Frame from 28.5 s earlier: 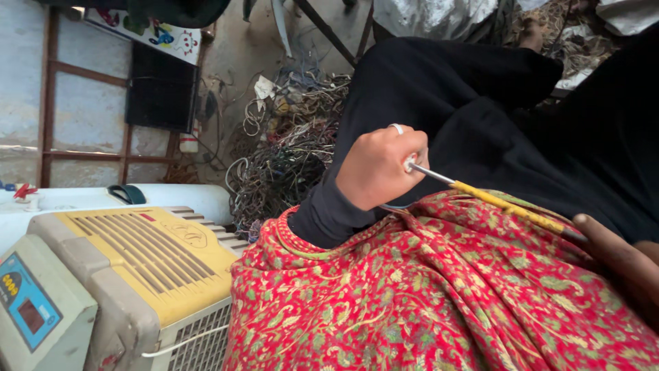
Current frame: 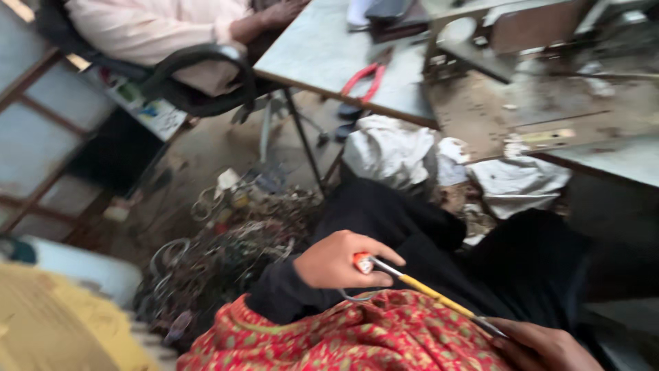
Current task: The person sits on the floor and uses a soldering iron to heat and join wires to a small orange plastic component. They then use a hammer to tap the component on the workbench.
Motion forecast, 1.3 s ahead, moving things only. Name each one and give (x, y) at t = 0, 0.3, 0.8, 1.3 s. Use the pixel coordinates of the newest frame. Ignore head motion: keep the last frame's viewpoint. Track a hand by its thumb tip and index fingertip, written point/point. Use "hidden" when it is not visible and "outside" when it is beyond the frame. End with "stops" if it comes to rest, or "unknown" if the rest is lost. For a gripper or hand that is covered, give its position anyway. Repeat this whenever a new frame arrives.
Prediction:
yellow-sleeved metal rod tool: (438, 297) (442, 298) (468, 322) (487, 319)
small orange and white plastic component: (364, 263) (372, 266) (384, 289) (370, 307)
left hand: (389, 287)/(398, 264) (403, 289)/(407, 261) (423, 306)/(428, 273) (413, 320)/(414, 288)
right hand: (499, 346)/(487, 316) (506, 354)/(495, 320) outside/(541, 344) outside/(575, 354)

